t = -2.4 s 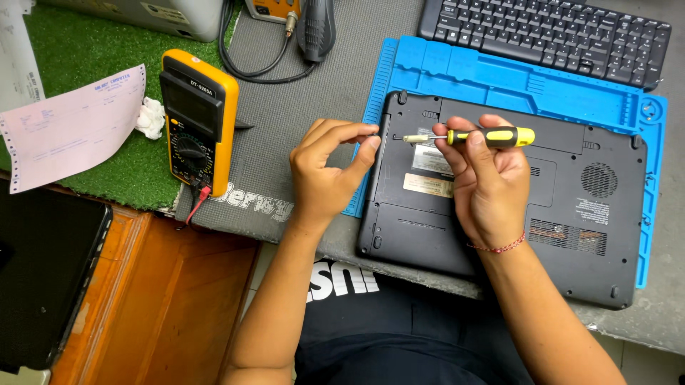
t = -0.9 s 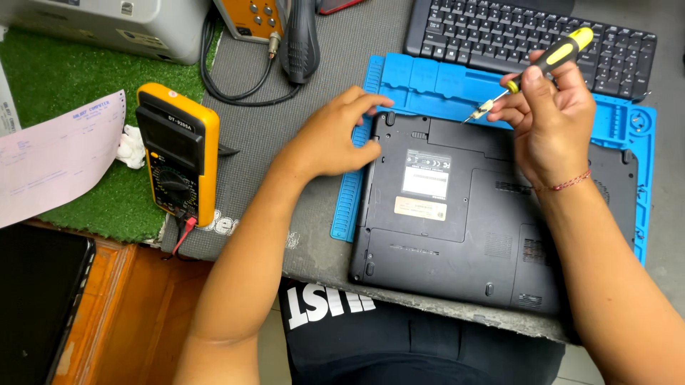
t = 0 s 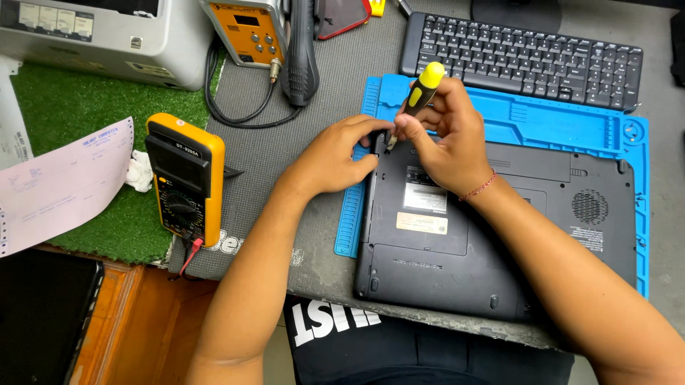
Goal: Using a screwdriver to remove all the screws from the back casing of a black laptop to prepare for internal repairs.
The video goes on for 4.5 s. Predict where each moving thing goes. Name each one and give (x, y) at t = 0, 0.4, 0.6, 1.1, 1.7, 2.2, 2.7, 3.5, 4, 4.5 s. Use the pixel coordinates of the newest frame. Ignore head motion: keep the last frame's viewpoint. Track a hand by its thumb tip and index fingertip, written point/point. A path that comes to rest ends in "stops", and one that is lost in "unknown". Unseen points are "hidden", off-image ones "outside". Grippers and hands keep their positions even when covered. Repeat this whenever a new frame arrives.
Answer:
yellow and black screwdriver: (415, 102) (420, 107) (417, 108) (417, 114) (420, 113) (420, 125) (408, 110) (410, 103) (422, 128) (413, 122)
left hand: (370, 158)/(392, 125) (364, 161)/(388, 125) (370, 160)/(395, 125) (380, 136)/(396, 116) (419, 92)/(449, 80) (430, 120)/(434, 94) (452, 124)/(400, 90) (408, 95)/(433, 63) (405, 92)/(446, 91) (444, 141)/(435, 71)
right hand: (401, 116)/(417, 88) (405, 121)/(422, 90) (399, 127)/(421, 103) (392, 134)/(426, 102) (391, 142)/(425, 114) (411, 140)/(415, 136) (402, 125)/(406, 118) (407, 131)/(408, 123) (421, 135)/(421, 150) (386, 135)/(391, 127)

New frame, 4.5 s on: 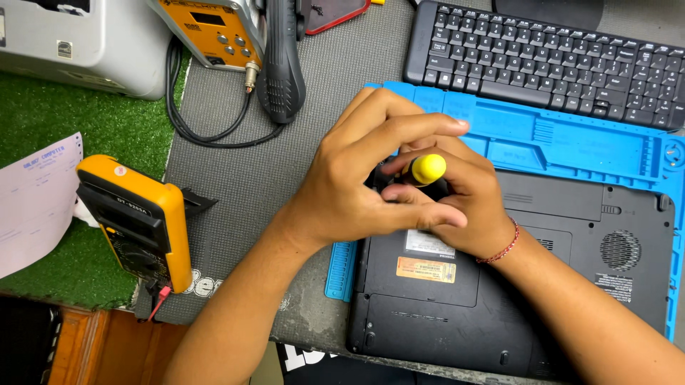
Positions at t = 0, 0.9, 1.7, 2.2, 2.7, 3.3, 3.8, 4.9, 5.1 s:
yellow and black screwdriver: (422, 171) (418, 154) (503, 105) (482, 127) (476, 151) (590, 68) (534, 81) (526, 88) (527, 89)
left hand: (465, 224)/(458, 128) (446, 177)/(437, 115) (407, 169)/(415, 161) (409, 142)/(404, 136) (407, 143)/(412, 136) (380, 172)/(389, 151) (379, 195)/(386, 159) stops
right hand: (387, 185)/(392, 174) (390, 185)/(400, 166) (485, 122)/(502, 83) (466, 138)/(492, 112) (454, 167)/(494, 162) (577, 81)/(608, 50) (533, 81)/(535, 82) stops

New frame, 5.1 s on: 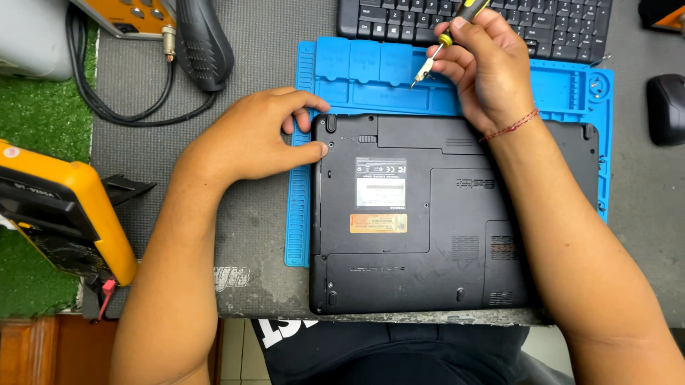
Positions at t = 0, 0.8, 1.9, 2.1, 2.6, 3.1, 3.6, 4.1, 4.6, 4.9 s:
yellow and black screwdriver: (454, 29) (451, 40) (572, 84) (619, 98) (672, 187) (646, 181) (629, 149) (605, 158) (614, 161) (644, 156)
left hand: (322, 151)/(328, 115) (320, 153)/(330, 115) (330, 140)/(324, 108) (327, 133)/(323, 104) (325, 133)/(324, 106) (339, 128)/(345, 101) (454, 177)/(461, 157) (442, 168)/(450, 154) stops
right hand: (454, 20)/(457, 25) (454, 25)/(457, 27) (594, 73)/(579, 61) (647, 88)/(626, 74) outside/(672, 171) (647, 176)/(664, 179) (641, 151)/(638, 105) (607, 155)/(649, 101) (627, 153)/(651, 99) outside/(662, 96)

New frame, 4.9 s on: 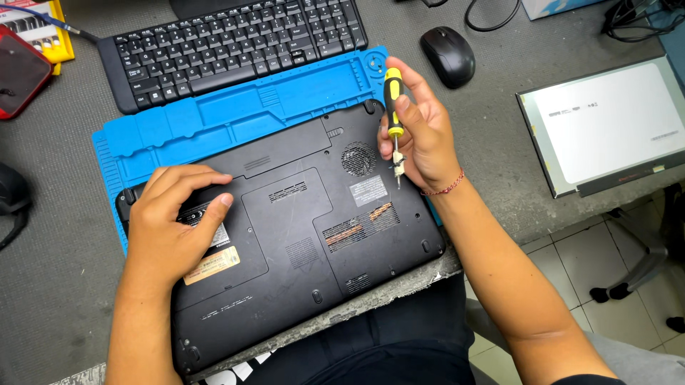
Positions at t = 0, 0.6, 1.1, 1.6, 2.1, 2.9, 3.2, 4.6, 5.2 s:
yellow and black screwdriver: (395, 115) (392, 121) (403, 141) (465, 179) (456, 194) (459, 215) (452, 211) hidden hidden
left hand: (227, 194)/(228, 182) (227, 192)/(229, 181) (226, 192)/(228, 181) (229, 193)/(230, 180) (228, 192)/(230, 181) (229, 191)/(231, 180) (229, 191)/(230, 180) (445, 224)/(493, 231) (448, 210)/(503, 202)
right hand: (398, 96)/(390, 62) (393, 106)/(390, 63) (395, 145)/(425, 82) (449, 188)/(498, 140) (430, 208)/(482, 176) (422, 216)/(490, 209) (420, 221)/(475, 199) (449, 211)/(450, 208) (450, 207)/(447, 188)

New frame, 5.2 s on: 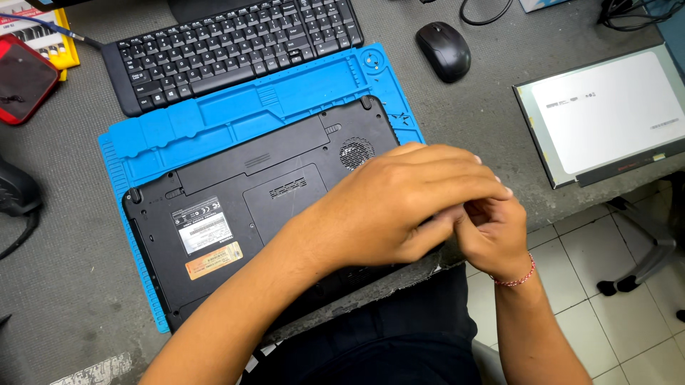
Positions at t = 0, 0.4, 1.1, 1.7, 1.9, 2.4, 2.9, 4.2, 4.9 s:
yellow and black screwdriver: hidden (454, 208) (451, 200) (449, 199) (449, 207) (425, 183) (486, 129) (478, 131) (459, 114)
left hand: (447, 203)/(500, 194) (499, 254)/(447, 195) (456, 217)/(490, 186) (462, 211)/(452, 187) (477, 229)/(445, 184) (466, 210)/(441, 175) (405, 157)/(428, 147) (429, 159)/(427, 129) (349, 168)/(325, 113)
right hand: (451, 202)/(448, 183) (439, 209)/(452, 217) (444, 208)/(447, 198) (448, 211)/(444, 178) (435, 208)/(428, 197) (426, 199)/(426, 185) (466, 141)/(474, 125) (468, 142)/(480, 116) (445, 128)/(468, 97)

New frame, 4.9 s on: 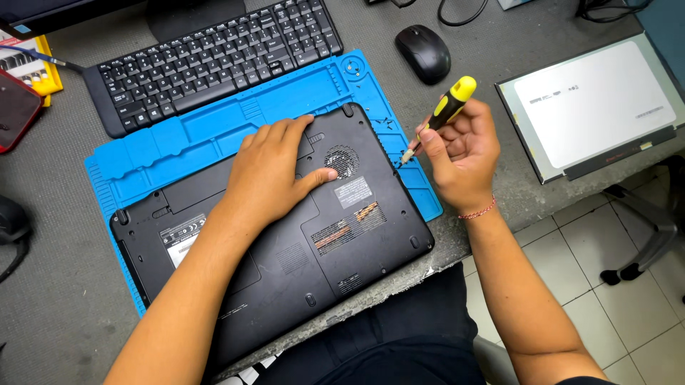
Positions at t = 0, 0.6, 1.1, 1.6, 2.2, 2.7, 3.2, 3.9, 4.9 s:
yellow and black screwdriver: (439, 115) (453, 121) (454, 126) (442, 107) (362, 75) (333, 95) (322, 108) (302, 120) (318, 127)
left hand: (334, 175)/(307, 121) (334, 177)/(307, 114) (334, 176)/(308, 112) (333, 176)/(308, 114) (324, 189)/(304, 118) (282, 192)/(281, 122) (277, 134)/(276, 98) (308, 125)/(295, 102) (331, 149)/(284, 106)
right hand: (426, 129)/(446, 97) (433, 128)/(461, 105) (436, 139)/(461, 115) (416, 114)/(450, 92) (351, 87)/(360, 55) (321, 111)/(332, 72) (310, 128)/(319, 90) (309, 144)/(306, 132) (297, 145)/(306, 145)

